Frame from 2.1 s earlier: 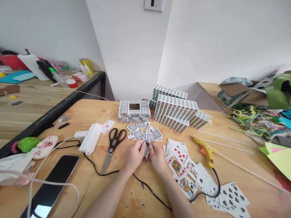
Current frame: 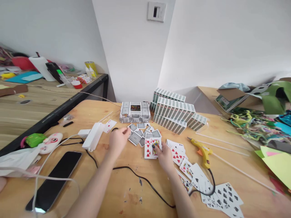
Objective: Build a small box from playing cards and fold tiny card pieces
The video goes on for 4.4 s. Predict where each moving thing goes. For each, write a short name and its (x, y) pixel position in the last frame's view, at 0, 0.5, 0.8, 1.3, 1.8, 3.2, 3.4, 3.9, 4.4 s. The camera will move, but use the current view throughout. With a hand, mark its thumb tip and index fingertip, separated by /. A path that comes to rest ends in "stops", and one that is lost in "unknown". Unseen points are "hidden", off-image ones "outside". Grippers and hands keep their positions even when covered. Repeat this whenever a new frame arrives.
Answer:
bunch of queen and hearts playing cards: (153, 148) (154, 148) (154, 148) (157, 147) (159, 153) (152, 146) stops
ace of diamonds card: (110, 125) (122, 130) (130, 133) (145, 139) (154, 148) (147, 152) (147, 153) (147, 149) (142, 145)
right hand: (155, 146)/(156, 146) (156, 147)/(158, 145) (157, 147)/(157, 147) (162, 146)/(160, 148) (163, 144)/(155, 143) (151, 151)/(151, 153) (150, 152)/(150, 154) (150, 150)/(150, 151) (177, 113)/(184, 102)

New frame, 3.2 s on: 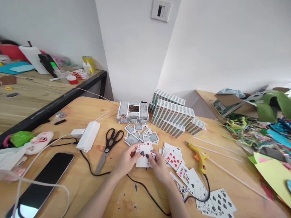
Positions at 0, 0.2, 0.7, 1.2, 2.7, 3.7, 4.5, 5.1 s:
ace of diamonds card: (144, 156) (143, 156) (144, 152) (139, 148) (140, 153) stops
long pack of card boxes: (174, 113) (174, 113) (174, 113) (171, 110) (162, 141) stops
long pack of card boxes: (170, 98) (170, 98) (170, 98) (170, 98) (175, 100) (216, 114) (200, 108) (202, 108)
long pack of card boxes: (151, 108) (151, 108) (151, 108) (151, 108) (151, 108) (165, 112) (160, 110) (158, 103)
left hand: (142, 152)/(142, 152) (141, 153)/(140, 155) (140, 152)/(140, 150) (134, 147)/(128, 135) (126, 151)/(127, 149) (168, 109)/(167, 106) (158, 113)/(163, 111) (156, 105)/(156, 95)
right hand: (148, 155)/(148, 156) (147, 156)/(147, 157) (148, 154)/(148, 154) (177, 117)/(184, 105) (183, 102)/(190, 98) (219, 111)/(229, 106) (198, 108)/(203, 100) (201, 103)/(207, 98)

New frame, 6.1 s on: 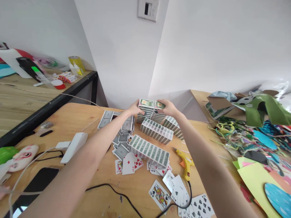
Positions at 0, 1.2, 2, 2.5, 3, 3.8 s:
long pack of card boxes: (159, 111) (161, 115) (171, 118) (163, 118) (166, 121) (159, 120)
long pack of card boxes: (145, 110) (146, 111) (151, 113) (152, 116) (150, 118) (147, 122)
left hand: (144, 114)/(144, 103) (148, 110)/(146, 101) (146, 109)/(155, 109) (153, 113)/(161, 110) (164, 127)/(165, 115) (157, 116)/(162, 112)
right hand: (158, 112)/(156, 102) (161, 118)/(166, 109) (168, 118)/(177, 111) (160, 116)/(169, 111) (166, 129)/(166, 114) (163, 144)/(163, 128)

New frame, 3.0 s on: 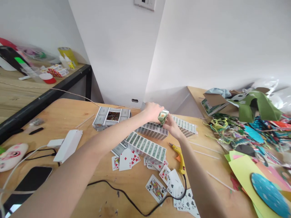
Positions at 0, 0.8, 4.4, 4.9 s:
long pack of card boxes: (145, 148) (145, 148) hidden (144, 114)
long pack of card boxes: (152, 130) (149, 132) (159, 127) (157, 113)
long pack of card boxes: (163, 117) (156, 116) hidden (150, 130)
left hand: (160, 123)/(162, 112) (154, 112)/(158, 108) unknown
right hand: (163, 125)/(163, 110) (160, 139)/(160, 124) (165, 133)/(166, 126) (165, 119)/(166, 112)

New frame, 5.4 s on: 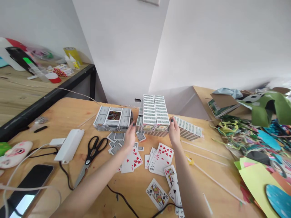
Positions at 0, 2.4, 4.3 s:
long pack of card boxes: (149, 113) (149, 113) (143, 108)
long pack of card boxes: (161, 113) (161, 113) (170, 116)
left hand: (135, 126)/(138, 122) (135, 142)/(138, 130) (137, 119)/(138, 113)

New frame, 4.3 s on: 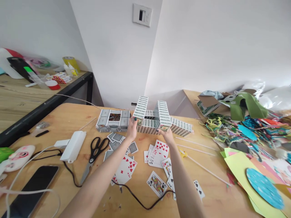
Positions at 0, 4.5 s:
left hand: (135, 119)/(136, 114) (146, 135)/(135, 120)

